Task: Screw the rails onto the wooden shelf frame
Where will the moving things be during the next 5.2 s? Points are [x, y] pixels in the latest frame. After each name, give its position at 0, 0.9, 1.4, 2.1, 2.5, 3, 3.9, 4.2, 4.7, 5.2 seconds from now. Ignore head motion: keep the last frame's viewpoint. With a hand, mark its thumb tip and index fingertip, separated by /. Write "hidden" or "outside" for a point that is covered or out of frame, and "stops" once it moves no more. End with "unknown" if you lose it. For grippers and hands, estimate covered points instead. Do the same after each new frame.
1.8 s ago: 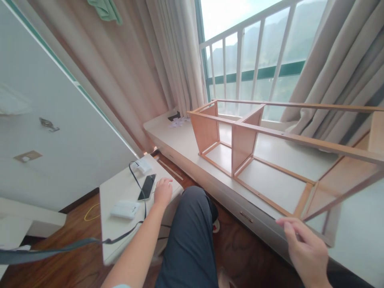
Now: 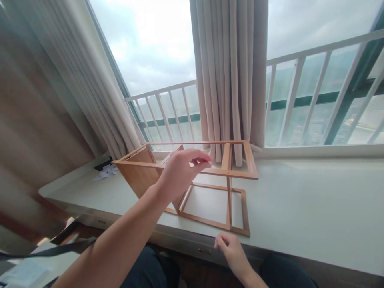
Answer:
silver hex key: hidden hidden hidden hidden hidden hidden [264, 217] [233, 161] [226, 163] [224, 163]
small metal screw: [211, 164] [231, 169] [228, 171] [228, 169] [228, 170] [227, 169] [230, 169] [230, 169] [227, 169] [224, 169]
left hand: [208, 164]/[210, 164] [229, 172]/[233, 172] [230, 174]/[233, 172] [228, 172]/[232, 173] [230, 171]/[232, 175] [225, 176]/[235, 169] [230, 190]/[227, 195] [231, 192]/[226, 197] stops
right hand: [215, 235]/[218, 252] [213, 232]/[215, 248] [215, 231]/[217, 248] [217, 233]/[219, 250] [221, 235]/[223, 251] [227, 244]/[231, 262] [271, 215]/[267, 232] [238, 156]/[237, 168] [227, 153]/[232, 167] [224, 156]/[226, 166]

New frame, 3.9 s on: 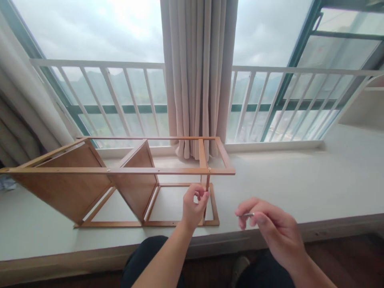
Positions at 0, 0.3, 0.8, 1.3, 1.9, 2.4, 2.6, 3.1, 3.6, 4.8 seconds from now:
silver hex key: [247, 215] [219, 162] [208, 164] [206, 165] [208, 167] [205, 155] [209, 164] [211, 166] [211, 166] [208, 166]
left hand: [207, 191]/[203, 197] [208, 193]/[202, 199] [208, 194]/[201, 200] [208, 194]/[201, 200] [209, 195]/[202, 201] [208, 195]/[202, 202] [208, 194]/[202, 202] [202, 192]/[200, 202] [198, 189]/[200, 203] [204, 191]/[201, 213]
right hand: [254, 213]/[250, 230] [226, 157]/[223, 169] [211, 154]/[215, 168] [207, 157]/[208, 168] [212, 159]/[224, 175] [210, 153]/[217, 165] [214, 156]/[216, 165] [222, 158]/[217, 167] [223, 157]/[215, 167] [210, 160]/[220, 167]

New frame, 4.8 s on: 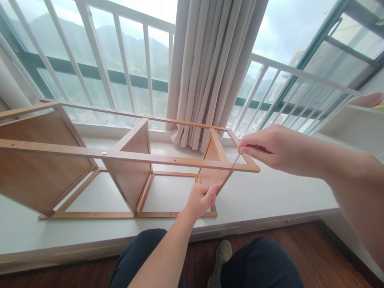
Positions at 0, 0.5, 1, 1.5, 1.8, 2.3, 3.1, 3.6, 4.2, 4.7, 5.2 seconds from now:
right hand: [242, 152]/[253, 160] [250, 148]/[247, 159] [248, 149]/[242, 160] [248, 151]/[241, 160] [248, 149]/[243, 158] [246, 149]/[248, 157] [245, 150]/[240, 159] [245, 149]/[239, 161] [246, 152]/[243, 158] [247, 150]/[243, 159] [246, 151]/[241, 161]

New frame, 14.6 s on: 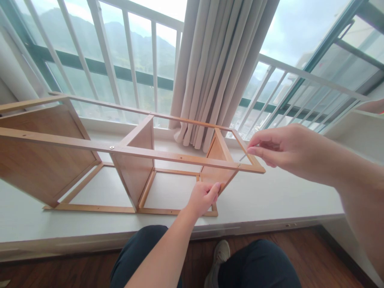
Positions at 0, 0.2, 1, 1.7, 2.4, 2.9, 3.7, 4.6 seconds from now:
right hand: [247, 152]/[255, 159] [251, 154]/[253, 162] [248, 152]/[246, 162] [246, 153]/[243, 163] [245, 154]/[236, 156] [244, 154]/[236, 153] [244, 153]/[244, 153] [280, 227]/[276, 241]

